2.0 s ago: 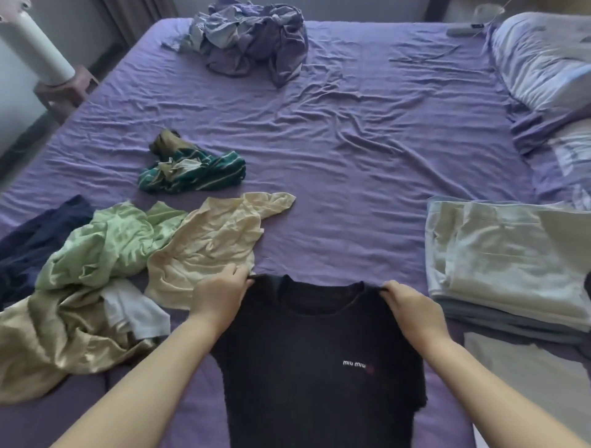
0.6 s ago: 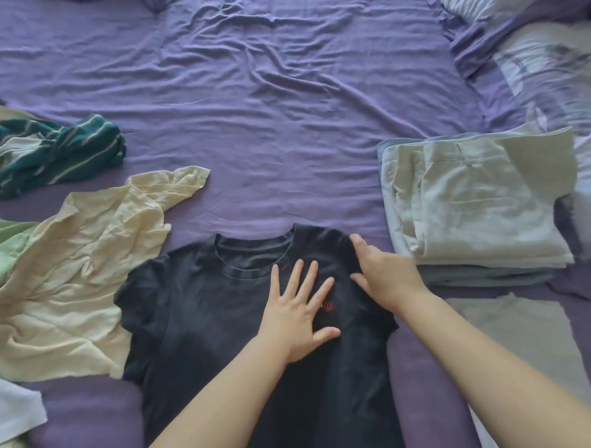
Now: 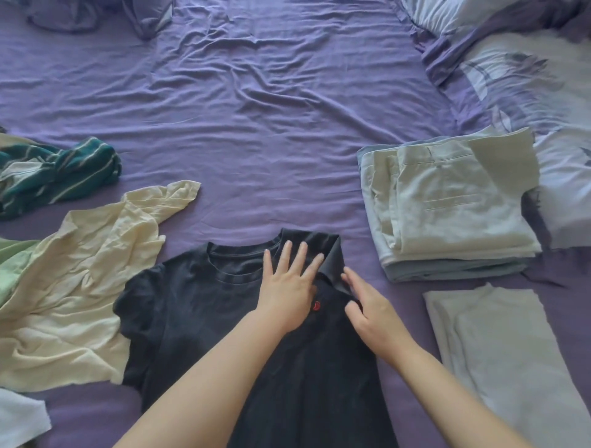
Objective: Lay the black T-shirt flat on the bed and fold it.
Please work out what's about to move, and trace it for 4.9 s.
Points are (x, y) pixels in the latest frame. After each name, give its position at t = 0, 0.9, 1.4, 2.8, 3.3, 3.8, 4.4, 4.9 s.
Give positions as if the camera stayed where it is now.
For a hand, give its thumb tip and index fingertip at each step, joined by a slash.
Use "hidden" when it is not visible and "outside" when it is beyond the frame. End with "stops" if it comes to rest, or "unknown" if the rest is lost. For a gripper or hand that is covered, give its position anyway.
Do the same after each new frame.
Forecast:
black T-shirt: (263, 365) (265, 362) (262, 366) (208, 366) (234, 380) (258, 378) (270, 404) (273, 419)
left hand: (313, 282)/(317, 249) (315, 264)/(340, 236) (330, 284)/(328, 251) (138, 314)/(129, 311) (156, 350)/(163, 328) (201, 329)/(192, 291) outside outside
right hand: (347, 302)/(343, 265) (340, 350)/(332, 320) (325, 348)/(341, 318) (121, 308)/(109, 300) (198, 293)/(183, 278) (237, 353)/(248, 319) outside outside

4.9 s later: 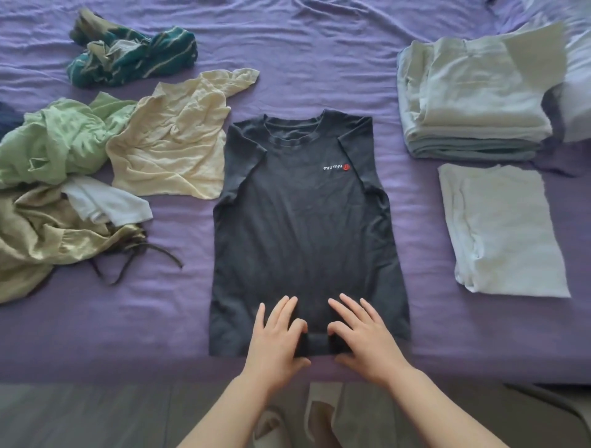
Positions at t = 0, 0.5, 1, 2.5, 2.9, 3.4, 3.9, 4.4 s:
black T-shirt: (307, 233) (300, 240) (304, 204) (294, 136) (301, 134) (301, 142) (299, 119) (249, 117)
left hand: (309, 356)/(304, 328) (295, 317)/(296, 312) (249, 238)/(257, 232) (282, 151)/(277, 137) (285, 145)/(275, 123) (385, 212)/(385, 188) (346, 175)/(350, 167) (242, 196)/(234, 168)
right hand: (344, 372)/(336, 343) (339, 357)/(336, 333) (360, 230)/(349, 223) (318, 138)/(322, 131) (321, 140)/(321, 126) (353, 137)/(346, 109) (355, 108)/(351, 100) (258, 96)/(252, 84)

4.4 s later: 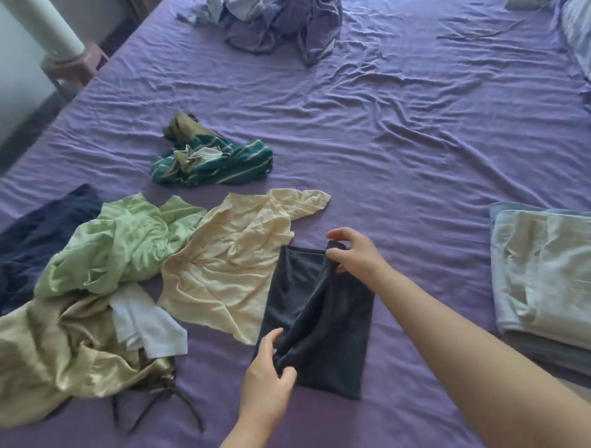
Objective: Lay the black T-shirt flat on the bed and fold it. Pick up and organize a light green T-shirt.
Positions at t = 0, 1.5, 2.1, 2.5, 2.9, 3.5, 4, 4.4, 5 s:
black T-shirt: (319, 319) (448, 379) outside outside outside outside stops
left hand: (287, 370)/(285, 328) (404, 334)/(412, 332) outside outside outside (399, 432)/(373, 407) (224, 336)/(219, 321) (179, 287)/(174, 265) (127, 265)/(128, 241)
right hand: (328, 250)/(324, 235) (490, 355)/(495, 329) outside outside outside outside/(446, 409) (258, 348)/(266, 324) (239, 330)/(247, 295) (240, 322)/(245, 302)

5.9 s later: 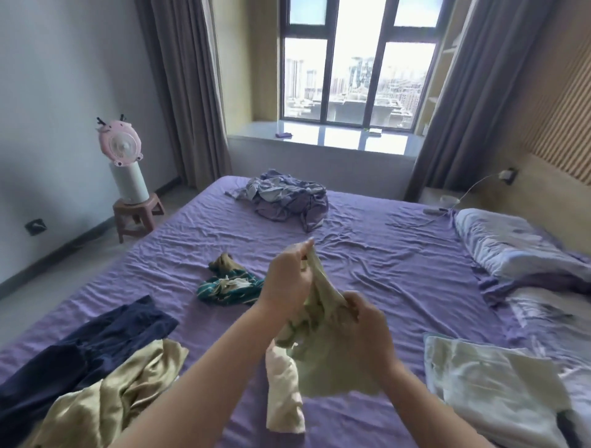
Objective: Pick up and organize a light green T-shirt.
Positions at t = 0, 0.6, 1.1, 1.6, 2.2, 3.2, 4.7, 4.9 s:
light green T-shirt: (328, 342) (500, 397) (580, 446) outside hidden outside (311, 407) (311, 400)
cream top: (284, 393) (284, 393) (284, 393) (284, 393) (284, 393) (284, 393) (271, 332) (266, 319)
left hand: (304, 266)/(309, 235) (368, 265)/(371, 255) (390, 266)/(384, 280) (373, 244)/(371, 249) (74, 186)/(127, 168) (286, 373)/(279, 377) (247, 335)/(252, 324) (246, 308)/(256, 298)
right hand: (337, 311)/(330, 304) (569, 210)/(554, 218) outside outside unknown

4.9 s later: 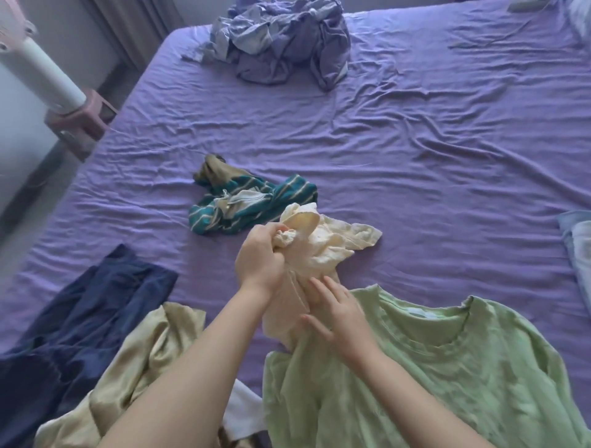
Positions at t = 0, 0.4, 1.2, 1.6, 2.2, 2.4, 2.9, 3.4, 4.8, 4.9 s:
light green T-shirt: (434, 388) (434, 388) (434, 388) (443, 406) (440, 366) (429, 369) (448, 375) (468, 374) (479, 410) (466, 410)
cream top: (309, 254) (230, 222) (214, 298) stops
left hand: (273, 248)/(286, 227) (184, 190)/(176, 179) (357, 349)/(359, 320) (394, 315)/(409, 285) (370, 254)/(370, 253) (383, 264)/(375, 250) (504, 306)/(509, 282) (520, 286)/(519, 280) (496, 341)/(496, 312) (457, 346)/(460, 319)
right hand: (299, 312)/(309, 273) (204, 261)/(200, 218) (425, 363)/(419, 336) (501, 331)/(492, 303) (488, 270)/(482, 267) (469, 278)/(468, 266) (537, 376)/(557, 353) (588, 366)/outside (552, 372)/(550, 350) (511, 374)/(507, 350)

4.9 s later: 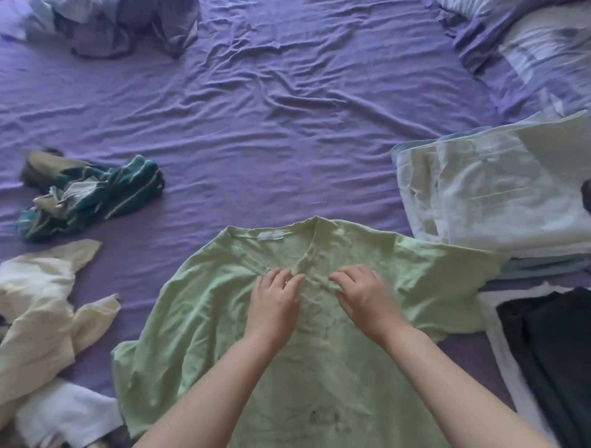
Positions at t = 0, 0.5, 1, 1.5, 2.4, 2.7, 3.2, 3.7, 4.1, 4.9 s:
light green T-shirt: (300, 351) (271, 345) (226, 352) (200, 344) (262, 339) (261, 343) (271, 335) (189, 381) (135, 394) (257, 364)
left hand: (297, 294)/(302, 267) (157, 327)/(136, 299) (131, 340)/(130, 320) (79, 310)/(48, 315) (164, 318)/(156, 314) (158, 315)/(159, 321) (174, 328)/(166, 320) (29, 368)/(22, 354) (18, 399)/(16, 418) (158, 401)/(163, 396)
right hand: (342, 306)/(334, 286) (182, 301)/(171, 291) (170, 260)/(167, 258) (181, 257)/(172, 257) (192, 297)/(188, 277) (189, 289)/(188, 278) (208, 288)/(196, 273) (118, 272)/(114, 274) (37, 289)/(15, 292) (180, 373)/(175, 359)

